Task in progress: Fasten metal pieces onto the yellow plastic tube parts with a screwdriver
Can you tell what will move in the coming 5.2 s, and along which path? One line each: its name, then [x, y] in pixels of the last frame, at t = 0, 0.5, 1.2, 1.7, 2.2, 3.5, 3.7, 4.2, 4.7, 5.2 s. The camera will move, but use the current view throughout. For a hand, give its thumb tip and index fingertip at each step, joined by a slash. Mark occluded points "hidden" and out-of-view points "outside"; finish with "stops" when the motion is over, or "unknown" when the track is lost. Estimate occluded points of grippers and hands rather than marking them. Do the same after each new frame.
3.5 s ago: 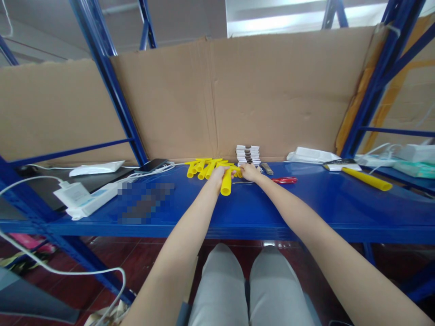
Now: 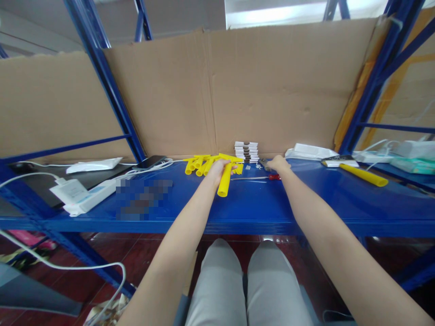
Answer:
yellow T-shaped plastic tube handle: [226, 177] [225, 175] [222, 173] [223, 171] [225, 164] [229, 152] [216, 151] [197, 162] [194, 164] [190, 166]
left hand: [231, 161]/[232, 157] [224, 160]/[228, 156] [216, 161]/[215, 153] unknown
right hand: [260, 162]/[271, 162] [261, 155]/[262, 156] [222, 179]/[230, 180] [225, 181]/[231, 184] [225, 169]/[231, 173] [229, 156]/[228, 162] [231, 161]/[228, 163] [234, 168]/[230, 169] [235, 168]/[230, 171] [237, 165]/[234, 168]

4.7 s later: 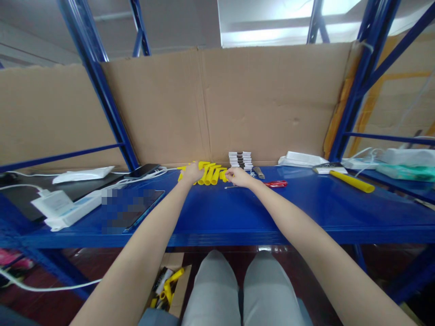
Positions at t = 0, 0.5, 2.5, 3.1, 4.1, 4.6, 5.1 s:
yellow T-shaped plastic tube handle: [351, 181] [351, 181] hidden [253, 148] [246, 162] [247, 162] [242, 169]
black and white cardboard blade sleeve: [330, 169] [330, 169] hidden [229, 150] [225, 159] [230, 156] [233, 163]

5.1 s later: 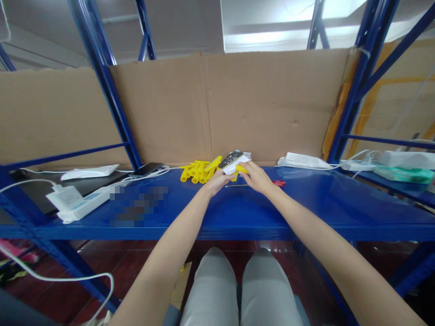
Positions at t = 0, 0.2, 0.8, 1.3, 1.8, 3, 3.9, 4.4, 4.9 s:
yellow T-shaped plastic tube handle: [241, 168] [243, 170] [244, 174] [241, 171] [243, 170] [242, 173] [238, 178] [216, 164] [207, 162]
black and white cardboard blade sleeve: [232, 162] [234, 163] [235, 165] [235, 163] [238, 163] [237, 168] [233, 171] [233, 179] [240, 171]
left hand: [237, 178]/[238, 166] [240, 180]/[241, 169] [239, 180]/[239, 169] [238, 176]/[237, 166] [241, 171]/[234, 161] [225, 157]/[233, 163] [232, 173]/[232, 167] [233, 173]/[230, 167] [222, 168]/[217, 161]
right hand: [240, 172]/[236, 164] [239, 172]/[236, 163] [247, 162]/[244, 161] [244, 163]/[249, 167] [248, 157]/[251, 165] [246, 159]/[250, 167] [242, 167]/[242, 168] [240, 177]/[240, 177] [244, 164]/[246, 167]

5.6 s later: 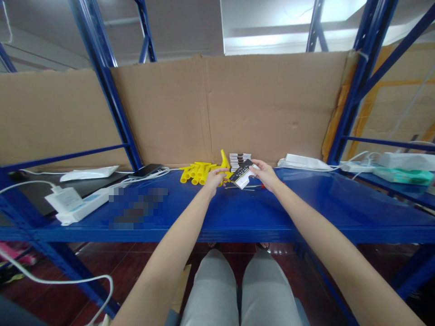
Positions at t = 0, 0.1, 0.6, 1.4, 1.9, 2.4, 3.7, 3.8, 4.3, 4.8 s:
yellow T-shaped plastic tube handle: [224, 163] [224, 161] [228, 163] [220, 163] [217, 165] [221, 173] [236, 170] [236, 171] [215, 189] [215, 191]
black and white cardboard blade sleeve: [242, 174] [243, 174] [239, 172] [233, 168] [247, 147] [238, 148] [245, 152] stops
red-handled screwdriver: [262, 186] [262, 186] [262, 186] [262, 186] [262, 186] [262, 186] [262, 186] [262, 186] [266, 184] [266, 176]
left hand: [228, 175]/[230, 171] [231, 171]/[231, 170] [236, 167]/[233, 173] [225, 167]/[225, 168] [219, 163]/[221, 166] [225, 171]/[223, 165] [232, 184]/[234, 166] [232, 182]/[233, 166] [225, 179]/[224, 174] [225, 183]/[224, 178]
right hand: [247, 167]/[248, 161] [249, 166]/[249, 159] [245, 163]/[244, 164] [242, 169]/[239, 166] [259, 150]/[253, 149] [250, 148]/[248, 150] [247, 168]/[243, 167] [255, 169]/[252, 169] [268, 186]/[267, 185] [268, 178]/[267, 178]

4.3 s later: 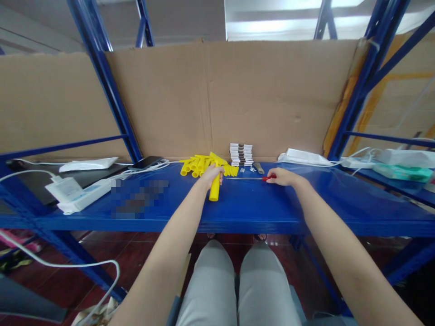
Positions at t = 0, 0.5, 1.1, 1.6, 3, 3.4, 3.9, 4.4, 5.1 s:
red-handled screwdriver: [266, 178] [267, 170] [266, 170] [266, 170] [262, 169] [261, 169] [260, 170] [261, 173] [261, 175]
right hand: [267, 180]/[267, 180] [268, 172]/[267, 172] [268, 172]/[267, 172] [268, 172]/[268, 173] [263, 172]/[262, 172] [262, 171]/[261, 171] [258, 171]/[259, 173] [259, 175]/[260, 176] [257, 178]/[259, 180]

